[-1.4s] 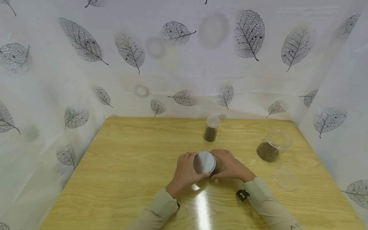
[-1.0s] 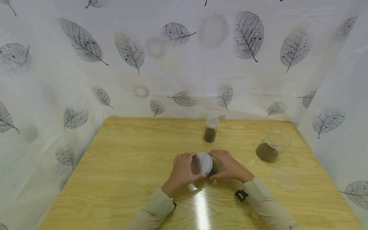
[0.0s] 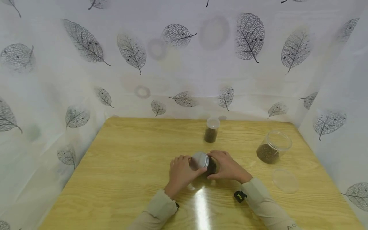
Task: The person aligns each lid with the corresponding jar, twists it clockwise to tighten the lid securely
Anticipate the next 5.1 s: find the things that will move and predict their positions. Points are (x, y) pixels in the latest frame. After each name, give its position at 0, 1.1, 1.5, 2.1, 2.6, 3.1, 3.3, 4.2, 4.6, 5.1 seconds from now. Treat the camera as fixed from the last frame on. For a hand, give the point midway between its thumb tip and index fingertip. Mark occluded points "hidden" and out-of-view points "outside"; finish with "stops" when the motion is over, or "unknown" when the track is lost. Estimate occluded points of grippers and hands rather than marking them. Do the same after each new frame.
round silver metal lid: (200, 162) (199, 163) (199, 162) (201, 163) (202, 163) (198, 157) (190, 152) (152, 143) (143, 145) (141, 148)
short jar of dark contents (silver-lidded): (211, 166) (211, 166) (211, 166) (213, 167) (214, 167) (200, 168) (192, 163) (153, 153) (146, 155) (144, 157)
left hand: (199, 165) (199, 166) (199, 166) (199, 166) (199, 168) (193, 162) (185, 157) (147, 148) (139, 152) (136, 154)
right hand: (207, 167) (206, 167) (207, 167) (209, 167) (209, 167) (202, 161) (194, 156) (158, 146) (150, 150) (148, 151)

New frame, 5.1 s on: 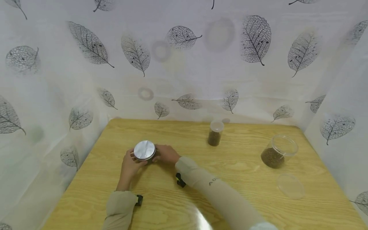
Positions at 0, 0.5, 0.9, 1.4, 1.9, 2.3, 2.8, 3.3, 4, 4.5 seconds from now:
left hand: (139, 156) (139, 157) (136, 157) (150, 153) (193, 156) (222, 154) (248, 149) (270, 149) (276, 151) (277, 151)
right hand: (150, 154) (151, 154) (160, 153) (183, 154) (218, 164) (246, 169) (274, 176) (286, 180) (285, 183) (284, 184)

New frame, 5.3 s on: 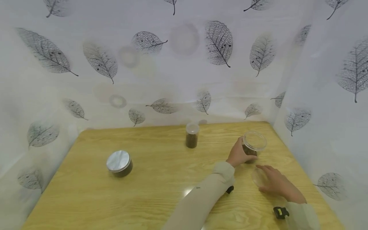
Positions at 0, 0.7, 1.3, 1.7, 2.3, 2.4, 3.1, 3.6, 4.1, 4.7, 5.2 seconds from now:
wide clear jar of brown contents: (252, 146) (248, 149) (242, 151) (231, 150) (216, 156) (214, 157) (195, 166) (188, 168) (185, 169) stops
round clear plastic lid: (262, 178) (262, 177) (259, 174) (254, 169) (245, 164) (244, 163) (232, 163) (213, 163) (199, 164) (193, 165) (192, 165)
left hand: (252, 147) (247, 151) (240, 153) (230, 153) (213, 158) (211, 160) (192, 170) (183, 171) (180, 172) stops
right hand: (258, 179) (258, 178) (257, 174) (251, 168) (242, 163) (241, 163) (229, 162) (210, 163) (196, 165) (191, 166) (190, 167)

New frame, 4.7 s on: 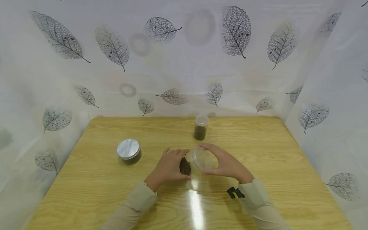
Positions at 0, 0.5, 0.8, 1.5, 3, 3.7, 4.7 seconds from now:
round clear plastic lid: (205, 159) (203, 159) (203, 159) (204, 161) (199, 162) stops

